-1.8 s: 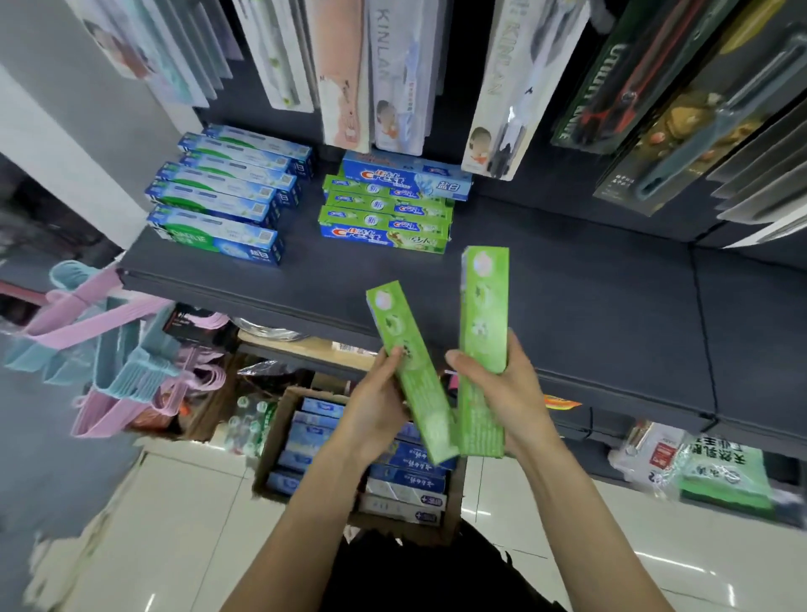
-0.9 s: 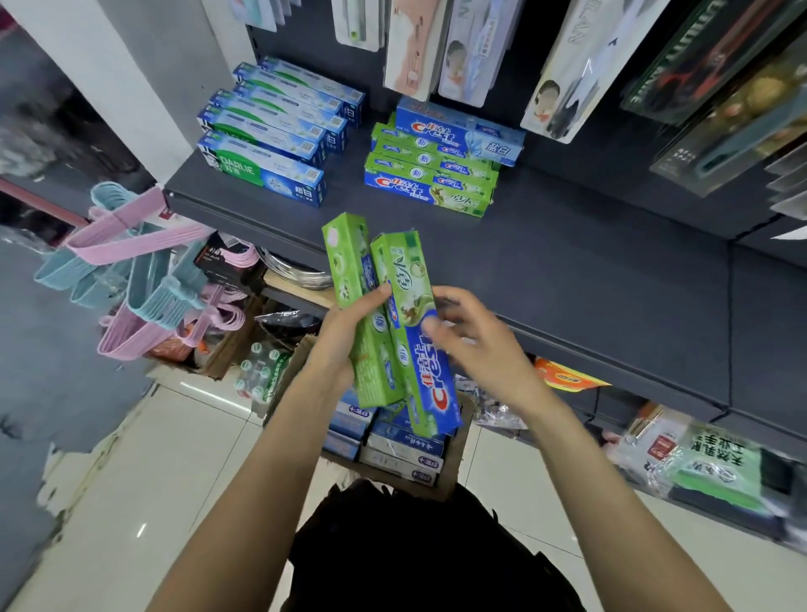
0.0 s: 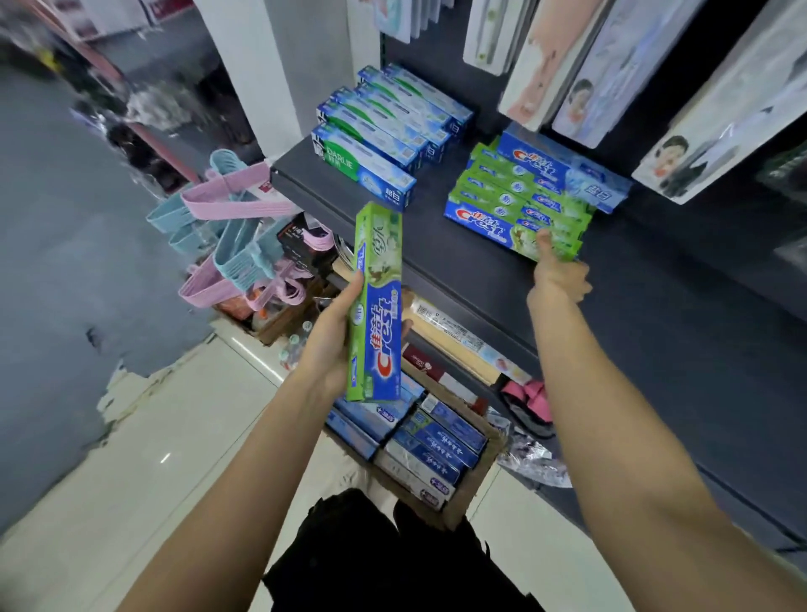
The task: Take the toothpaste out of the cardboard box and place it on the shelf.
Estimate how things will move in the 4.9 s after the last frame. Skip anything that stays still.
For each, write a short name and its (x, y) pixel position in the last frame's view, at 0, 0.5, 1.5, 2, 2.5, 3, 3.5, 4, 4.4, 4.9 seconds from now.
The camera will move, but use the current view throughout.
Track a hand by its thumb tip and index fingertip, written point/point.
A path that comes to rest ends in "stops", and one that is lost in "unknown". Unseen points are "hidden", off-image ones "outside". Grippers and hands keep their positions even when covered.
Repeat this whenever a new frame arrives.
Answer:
green Crest toothpaste box: (377, 303) (428, 312) (486, 239) stops
light blue Crest toothpaste box: hidden hidden hidden hidden (391, 392) (419, 382) (361, 423) (373, 388) (546, 213) (556, 184)
light blue Crest toothpaste box: hidden hidden hidden (349, 428) (360, 405) (343, 383) (308, 407) (324, 340) (302, 295) (409, 282)
left hand: (366, 274)/(397, 286) (431, 336)/(447, 296) (334, 416)/(337, 412) (345, 426)/(356, 403) (353, 412)/(356, 400) (356, 377)/(366, 373) (348, 405)/(355, 384) (367, 367)/(372, 340) (333, 302)/(318, 281) (399, 276)/(422, 289)
right hand: (542, 228)/(568, 266) (483, 353)/(496, 279) (417, 469)/(417, 453) (384, 407)/(396, 384) (402, 413)/(415, 408) (423, 422)/(438, 417) (360, 506)/(389, 439) (393, 313)/(412, 292) (588, 237)/(590, 254) (618, 217)/(603, 230)

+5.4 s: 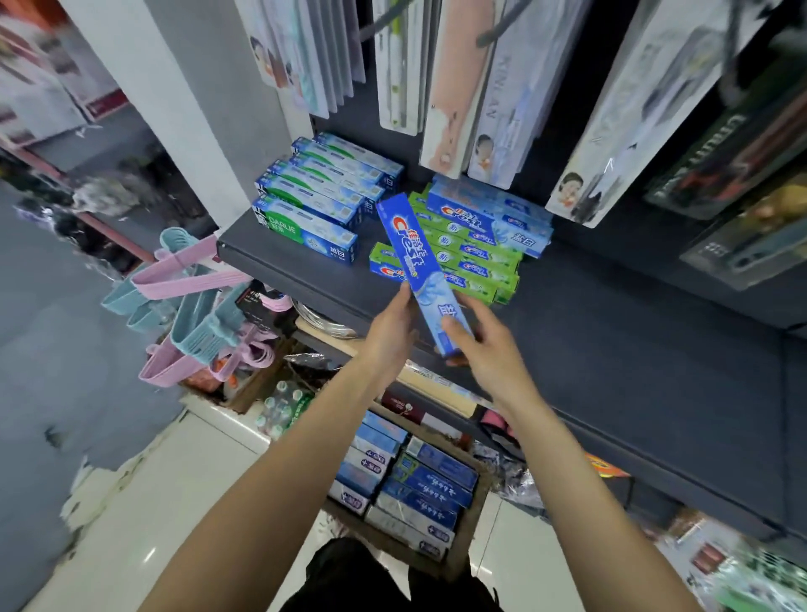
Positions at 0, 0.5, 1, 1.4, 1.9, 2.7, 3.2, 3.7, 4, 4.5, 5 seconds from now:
light blue Crest toothpaste box: (425, 274) (472, 224) (480, 232) stops
light blue Crest toothpaste box: hidden hidden hidden (354, 415) (359, 418) (342, 449) (365, 451) (327, 447) (333, 462) (491, 254) (477, 250)
light blue Crest toothpaste box: hidden hidden hidden (352, 428) (352, 428) (334, 456) (283, 451) (284, 446) (294, 444) (292, 384) (353, 352)
left hand: (416, 283)/(437, 285) (413, 303)/(419, 258) (312, 401)/(318, 394) (302, 461)/(306, 446) (332, 451)/(333, 425) (336, 431)/(323, 408) (286, 417)/(304, 411) (309, 423)/(321, 406) (335, 436)/(347, 399) (278, 341)/(303, 345) (349, 313)/(340, 321)
right hand: (441, 317)/(445, 291) (521, 251)/(520, 225) (421, 447)/(410, 440) (373, 457)/(369, 440) (360, 448)/(371, 410) (331, 465)/(351, 432) (343, 459)/(369, 424) (353, 430)/(373, 386) (338, 373)/(369, 322) (532, 271)/(546, 284) (531, 258)/(554, 274)

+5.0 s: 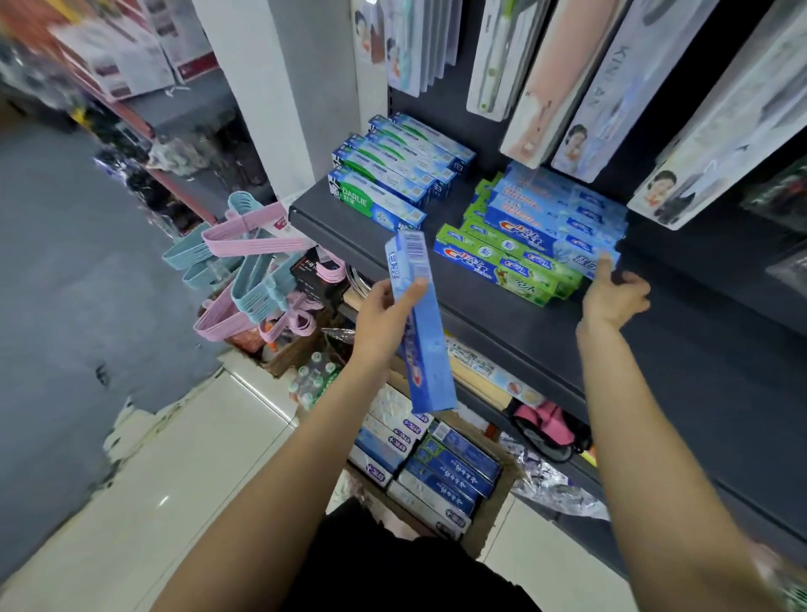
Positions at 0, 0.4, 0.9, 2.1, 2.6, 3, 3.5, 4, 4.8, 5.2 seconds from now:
light blue Crest toothpaste box: (420, 322) (446, 335) (537, 247) hidden hidden hidden hidden hidden (532, 249) (532, 249)
light blue Crest toothpaste box: (376, 448) (376, 448) (376, 448) (356, 435) (378, 444) (383, 424) (381, 411) (351, 409) (432, 334) (458, 344)
white toothpaste box with purple logo: hidden hidden hidden hidden hidden (381, 396) (390, 397) (414, 414) (500, 481) (562, 505)
left hand: (426, 282)/(411, 291) (483, 351)/(476, 308) (480, 281)/(495, 230) (315, 420)/(317, 413) (314, 418)/(319, 414) (331, 407)/(324, 389) (388, 417)/(384, 404) (341, 364)/(359, 382) (440, 342)/(442, 298) (481, 369)/(494, 327)
right hand: (603, 254)/(622, 273) (506, 314)/(527, 278) (571, 277)/(589, 257) (344, 438)/(344, 419) (352, 430)/(351, 407) (381, 417)/(383, 396) (391, 418)/(393, 384) (430, 382)/(434, 361) (522, 399)/(542, 385) (609, 418)/(616, 408)

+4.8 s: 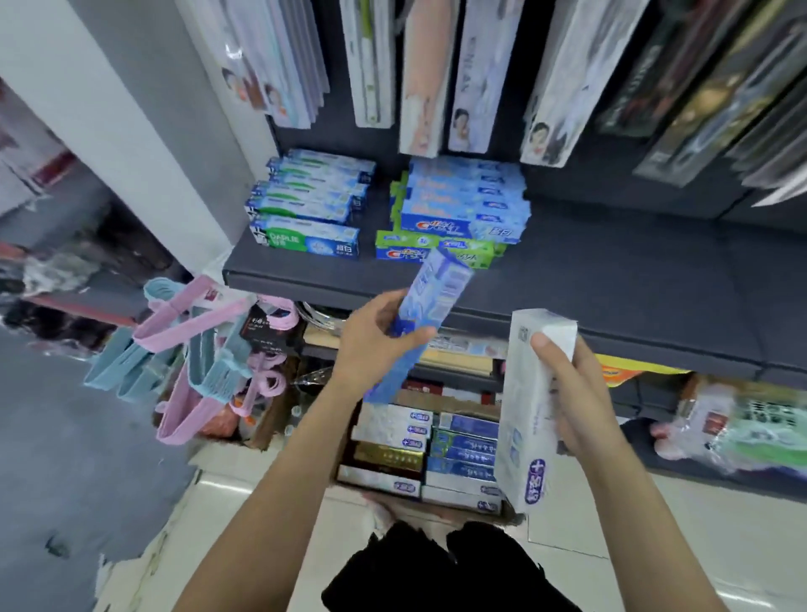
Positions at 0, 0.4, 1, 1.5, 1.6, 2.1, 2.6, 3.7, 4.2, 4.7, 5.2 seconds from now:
light blue Crest toothpaste box: (417, 324) (452, 319) (449, 245) (447, 237) stops
white toothpaste box with purple logo: (533, 409) (587, 405) (643, 374) (638, 329) (639, 323) (629, 314) (650, 314) (637, 193) stops
white toothpaste box with purple logo: (378, 481) (378, 481) (378, 481) (378, 481) (378, 481) (378, 481) (378, 481) (378, 481) (378, 481) (373, 478) (381, 464)
left hand: (429, 326)/(413, 290) (475, 331)/(472, 290) (469, 261)/(496, 225) (453, 258)/(458, 205) (439, 248)/(445, 211) (602, 334)/(588, 291) (594, 318)/(612, 283) (507, 324)/(501, 308) (363, 495)/(357, 480) (364, 489)/(349, 482) (374, 471)/(374, 441)
right hand: (520, 337)/(528, 320) (588, 320)/(589, 311) (640, 301)/(643, 292) (696, 266)/(645, 267) (698, 263)/(660, 260) (658, 282)/(641, 303) (634, 329)/(629, 272) (570, 293)/(561, 270) (473, 476)/(461, 458) (387, 492)/(386, 465) (396, 474)/(385, 454)

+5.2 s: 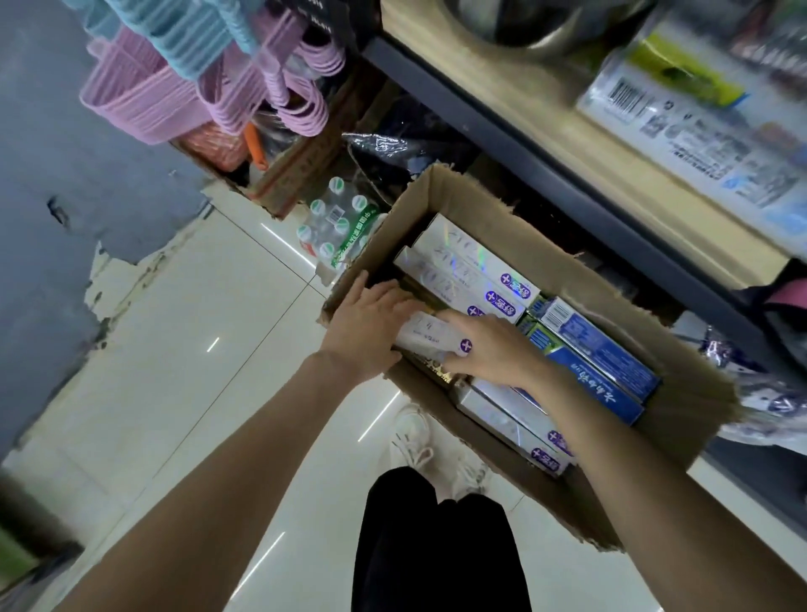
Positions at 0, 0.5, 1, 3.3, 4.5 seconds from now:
white toothpaste box with purple logo: (444, 284) (443, 294) (560, 286) hidden hidden
white toothpaste box with purple logo: (422, 332) (421, 350) (440, 350) hidden hidden
left hand: (404, 337)/(427, 290) (392, 320)/(422, 303) (400, 339)/(419, 305) unknown
right hand: (439, 359)/(435, 317) (448, 306)/(459, 282) (568, 321)/(602, 287) unknown

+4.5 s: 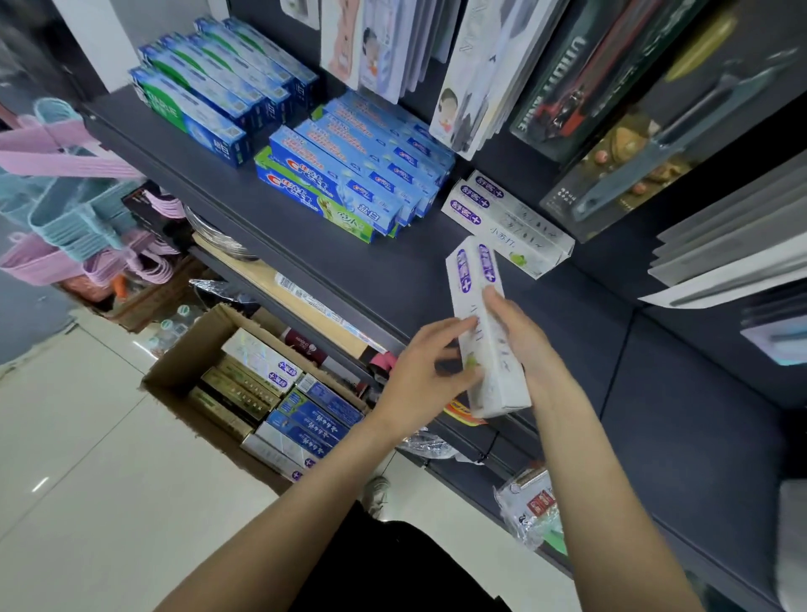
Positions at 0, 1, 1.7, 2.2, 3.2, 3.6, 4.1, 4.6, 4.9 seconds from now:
white toothpaste box with purple logo: (488, 327) (499, 250) stops
dark blue toothpaste box: (315, 395) (315, 395) (315, 395) (327, 399) (319, 406) (308, 407) (300, 431) (423, 421) (534, 437)
dark blue toothpaste box: hidden hidden (313, 412) (313, 412) (313, 415) (239, 400) (218, 415) (300, 398) (401, 394)
left hand: (478, 367)/(481, 318) (336, 380)/(336, 360) (242, 430)/(246, 412) (281, 414)/(272, 390) (291, 419)/(299, 395) (233, 386)/(218, 381) (152, 408)/(171, 410) (231, 401)/(251, 394) (352, 392)/(358, 384)
right hand: (474, 289)/(466, 302) (412, 368)/(402, 353) (313, 429)/(310, 410) (312, 420)/(317, 395) (315, 407)/(326, 392) (300, 404)/(318, 390) (300, 419)/(310, 416) (437, 412)/(467, 400) (588, 421)/(598, 416)

